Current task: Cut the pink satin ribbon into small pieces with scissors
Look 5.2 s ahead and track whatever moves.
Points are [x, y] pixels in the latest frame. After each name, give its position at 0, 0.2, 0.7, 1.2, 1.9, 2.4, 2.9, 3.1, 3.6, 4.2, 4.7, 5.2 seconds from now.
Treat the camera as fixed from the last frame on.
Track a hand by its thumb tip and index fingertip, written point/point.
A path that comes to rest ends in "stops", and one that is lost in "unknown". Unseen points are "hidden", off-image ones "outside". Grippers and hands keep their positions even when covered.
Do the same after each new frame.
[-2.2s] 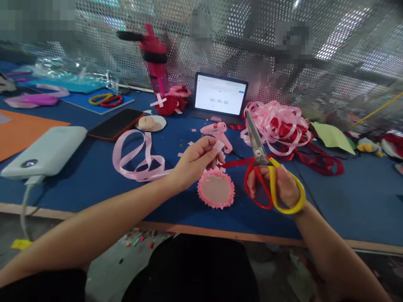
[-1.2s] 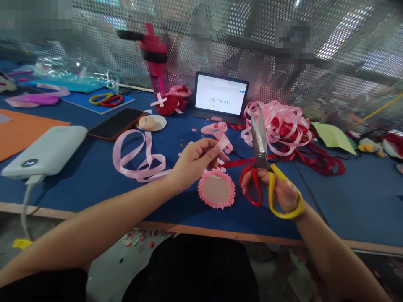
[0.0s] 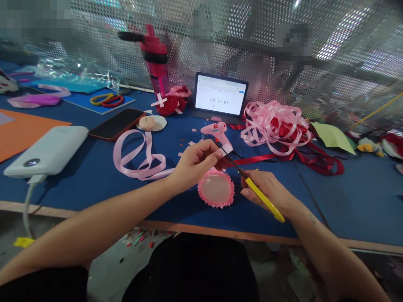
large scissors with red and yellow handles: [247, 179] [248, 179] [247, 178] [253, 170] [247, 177] [247, 179] [247, 179] [247, 178] [257, 168] [253, 173] [246, 180] [245, 182]
left hand: [226, 153]/[222, 159] [227, 153]/[222, 159] [225, 152]/[221, 159] [215, 141]/[216, 140] [219, 149]/[219, 152] [227, 151]/[218, 153] [228, 153]/[218, 156] [228, 153]/[216, 155] [215, 149]/[218, 150] [223, 146]/[219, 150] [226, 157]/[224, 164] [231, 162]/[225, 166]
right hand: [241, 189]/[247, 192] [241, 188]/[247, 191] [238, 184]/[250, 192] [248, 188]/[244, 181] [241, 192]/[243, 183] [240, 191]/[245, 186] [238, 187]/[251, 191] [239, 186]/[253, 192] [255, 185]/[245, 182] [252, 189]/[247, 182] [243, 197]/[243, 185] [239, 198]/[249, 188]

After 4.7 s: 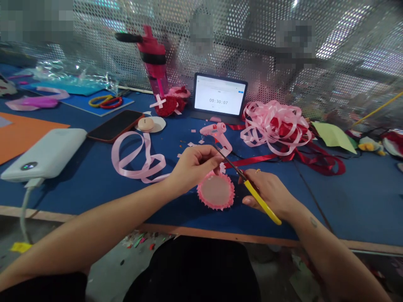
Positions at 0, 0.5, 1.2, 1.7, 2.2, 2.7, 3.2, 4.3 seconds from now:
large scissors with red and yellow handles: [246, 181] [245, 183] [245, 184] [244, 182] [246, 176] [254, 173] [249, 177] [246, 179]
left hand: [225, 158]/[223, 165] [231, 163]/[225, 168] [230, 164]/[225, 169] [229, 164]/[224, 170] [227, 159]/[224, 169] [218, 149]/[220, 153] [221, 147]/[218, 154] [221, 149]/[216, 158]
right hand: [243, 199]/[243, 186] [238, 200]/[249, 190] [240, 202]/[247, 191] [241, 200]/[248, 192] [241, 189]/[251, 191] [251, 193]/[244, 182] [245, 199]/[243, 183] [240, 188]/[252, 193]

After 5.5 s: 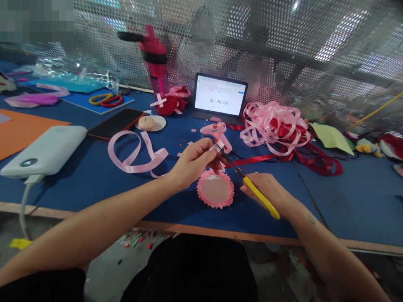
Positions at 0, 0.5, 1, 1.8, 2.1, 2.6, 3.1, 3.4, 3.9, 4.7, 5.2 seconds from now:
loose length of pink satin ribbon: [153, 159] [153, 159] [148, 153] [149, 151] [149, 151] [149, 151] [150, 151] [150, 151] [150, 151] [149, 147] [149, 147]
left hand: [221, 149]/[217, 156] [219, 144]/[219, 151] [218, 143]/[210, 149] [222, 148]/[217, 153] [222, 148]/[215, 154] [222, 148]/[215, 153] [221, 150]/[215, 155] [221, 150]/[215, 155] [218, 147]/[219, 148] [220, 146]/[216, 154] [223, 148]/[217, 155]
right hand: [237, 185]/[252, 193] [243, 185]/[250, 192] [241, 190]/[248, 191] [239, 185]/[250, 191] [239, 184]/[252, 193] [238, 186]/[252, 193] [239, 192]/[250, 194] [237, 185]/[252, 195] [243, 190]/[246, 190] stops

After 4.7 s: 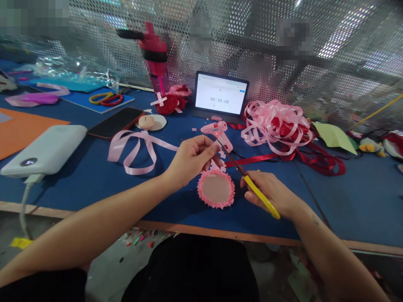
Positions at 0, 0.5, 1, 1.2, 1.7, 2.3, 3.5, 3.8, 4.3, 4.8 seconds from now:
left hand: [221, 146]/[217, 153] [224, 147]/[218, 154] [225, 148]/[219, 155] [223, 147]/[218, 154] [220, 146]/[219, 149] [216, 141]/[212, 147] [218, 146]/[217, 152] [219, 146]/[217, 151] [220, 144]/[218, 144] [217, 142]/[214, 148]
right hand: [242, 191]/[244, 189] [239, 192]/[244, 190] [240, 187]/[252, 194] [239, 186]/[253, 193] [243, 185]/[246, 189] [242, 192]/[248, 190] [240, 185]/[251, 191] [239, 184]/[252, 190] [244, 188]/[247, 186] [242, 194]/[244, 186]

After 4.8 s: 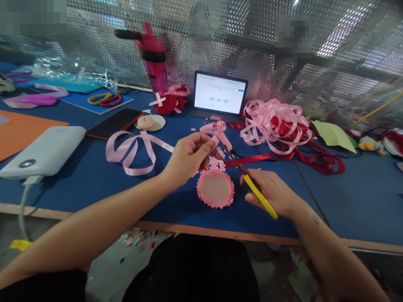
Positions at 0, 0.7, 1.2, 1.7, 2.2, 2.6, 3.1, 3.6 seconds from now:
large scissors with red and yellow handles: [246, 177] [244, 177] [244, 176] [243, 177] [243, 178] [242, 176] [270, 158] [292, 151]
left hand: [216, 142]/[213, 148] [220, 147]/[217, 153] [218, 146]/[217, 150] [218, 146]/[217, 152] [218, 150]/[219, 155] [219, 148]/[217, 155] [207, 142]/[210, 141] [208, 111]/[213, 107]
right hand: [242, 194]/[243, 186] [238, 186]/[246, 190] [238, 183]/[250, 189] [237, 191]/[246, 191] [238, 194]/[247, 192] [237, 185]/[248, 191] [282, 176]/[249, 176] [279, 155]/[271, 170]

